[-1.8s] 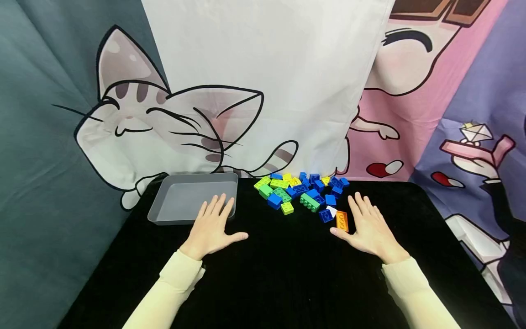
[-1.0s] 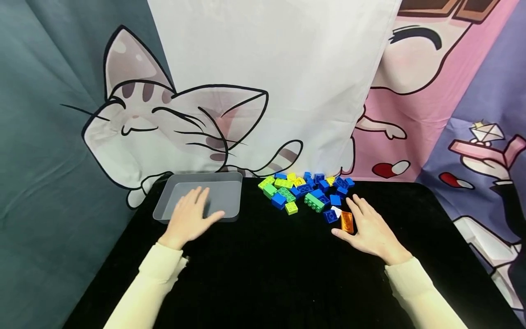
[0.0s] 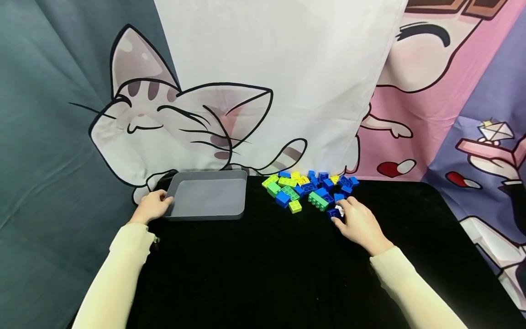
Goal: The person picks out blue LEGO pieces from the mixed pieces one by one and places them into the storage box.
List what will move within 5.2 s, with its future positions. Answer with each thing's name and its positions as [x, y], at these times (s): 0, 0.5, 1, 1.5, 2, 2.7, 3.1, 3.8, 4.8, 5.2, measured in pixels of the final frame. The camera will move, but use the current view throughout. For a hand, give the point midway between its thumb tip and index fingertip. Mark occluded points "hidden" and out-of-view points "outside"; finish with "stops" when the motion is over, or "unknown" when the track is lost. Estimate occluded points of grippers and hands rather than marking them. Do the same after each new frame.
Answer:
gray plastic tray: [205, 195] [207, 196] [222, 210] [260, 237] [288, 245] [297, 252] stops
square blue brick: [334, 214] [334, 214] [333, 213] [333, 211] [323, 222] [315, 247] [312, 250] [307, 250] stops
left hand: [167, 198] [166, 202] [178, 215] [211, 235] [235, 248] [249, 235] stops
right hand: [335, 213] [334, 214] [332, 214] [332, 212] [321, 224] [312, 250] [308, 254] [309, 245] [344, 192] [348, 191]

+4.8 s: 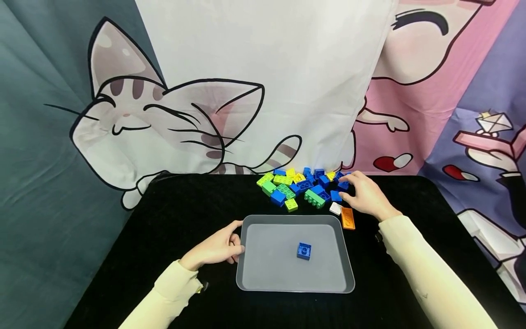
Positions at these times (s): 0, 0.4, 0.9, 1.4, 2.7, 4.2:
square blue brick: [343, 186] [343, 185] [344, 186] [343, 198] [316, 260] [318, 264]
right hand: [341, 189] [345, 188] [347, 187] [343, 202] [318, 264] [330, 202]

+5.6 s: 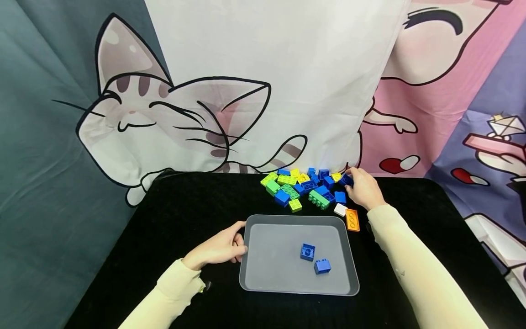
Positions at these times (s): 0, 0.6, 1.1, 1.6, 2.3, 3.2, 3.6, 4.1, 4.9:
rectangular blue brick: [347, 180] [344, 188] [334, 212] [326, 244] stops
right hand: [348, 180] [343, 188] [332, 212] [326, 240] [326, 241] [335, 206] [345, 189] [352, 181] [352, 181]

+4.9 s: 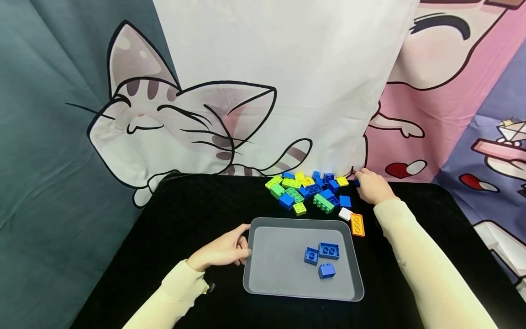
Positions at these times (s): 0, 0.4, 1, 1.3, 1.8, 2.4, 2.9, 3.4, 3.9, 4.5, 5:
small blue brick: [358, 182] [359, 186] [354, 198] [348, 229] [349, 269] [338, 288] stops
right hand: [358, 184] [358, 187] [354, 200] [348, 231] [347, 273] [342, 275] [342, 248] [342, 214] [341, 201] [341, 201] [345, 198]

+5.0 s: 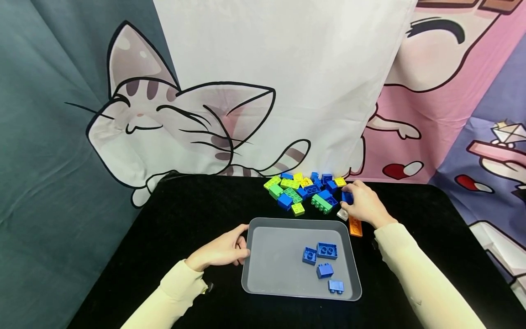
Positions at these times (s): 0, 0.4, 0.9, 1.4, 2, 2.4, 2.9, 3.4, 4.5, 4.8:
glossy blue brick: [347, 197] [345, 202] [324, 235] [308, 268] [297, 285] stops
right hand: [343, 198] [340, 201] [317, 238] [301, 273] [294, 281] [300, 269] [312, 238] [324, 208] [331, 204] [335, 203]

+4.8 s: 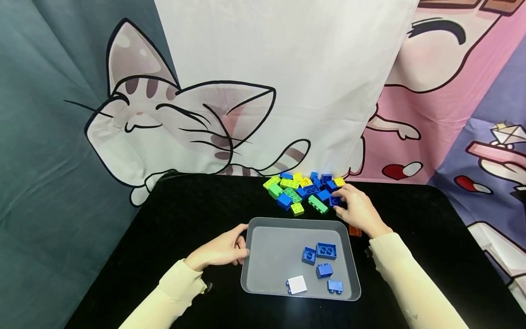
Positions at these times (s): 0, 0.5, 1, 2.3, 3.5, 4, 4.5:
square blue brick: [335, 201] [329, 215] [314, 229] [309, 236] stops
square blue brick: [330, 186] [330, 186] [330, 186] [330, 186] [330, 188] [334, 192] [340, 196]
right hand: [334, 203] [327, 216] [311, 232] [313, 226] [327, 193] [335, 194] [342, 198]

